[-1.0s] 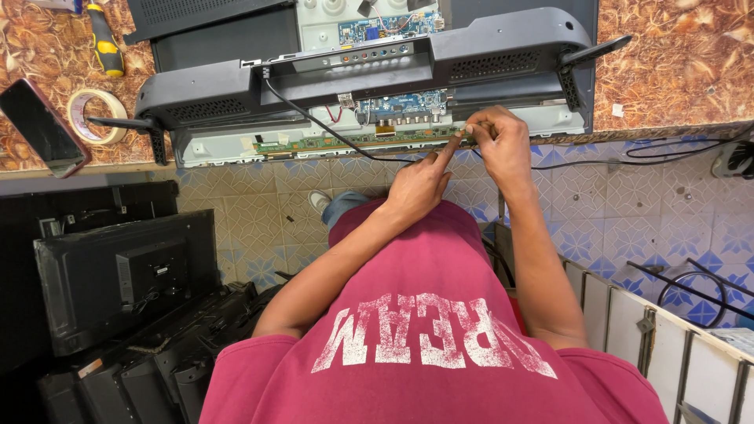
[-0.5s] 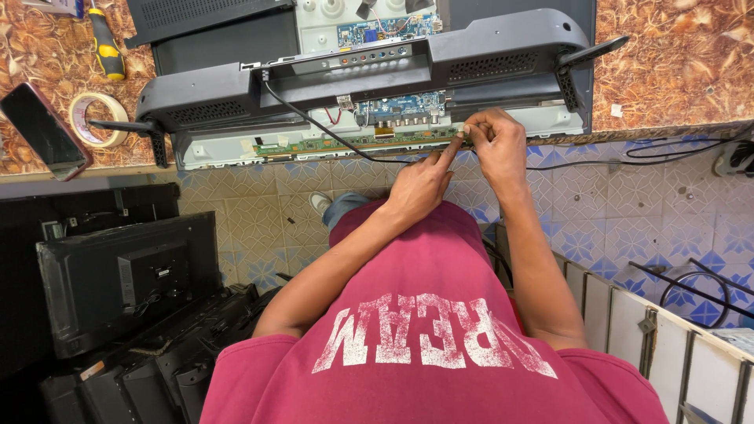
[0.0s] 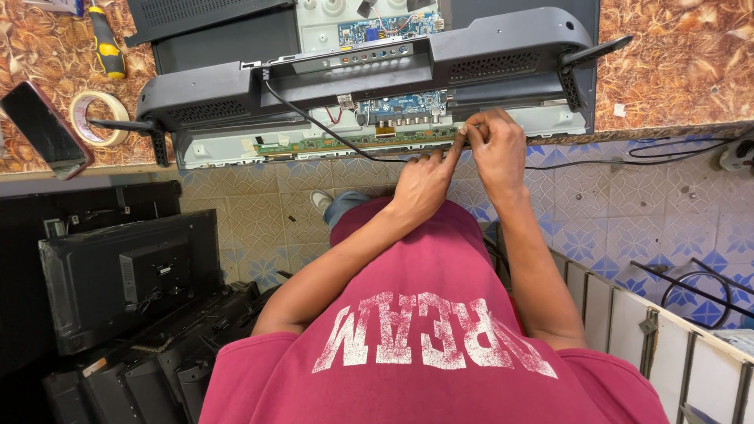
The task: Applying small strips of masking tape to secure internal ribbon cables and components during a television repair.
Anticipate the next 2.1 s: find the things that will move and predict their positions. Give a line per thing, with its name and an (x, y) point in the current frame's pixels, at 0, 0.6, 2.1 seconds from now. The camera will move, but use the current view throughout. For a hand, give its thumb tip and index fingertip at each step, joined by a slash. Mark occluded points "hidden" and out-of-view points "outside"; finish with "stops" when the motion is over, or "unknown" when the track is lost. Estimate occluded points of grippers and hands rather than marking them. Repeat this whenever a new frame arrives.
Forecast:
left hand: (447, 168)/(462, 134) (441, 168)/(461, 134) (457, 179)/(468, 133)
right hand: (468, 126)/(468, 124) (468, 124)/(477, 126) (525, 151)/(528, 157)

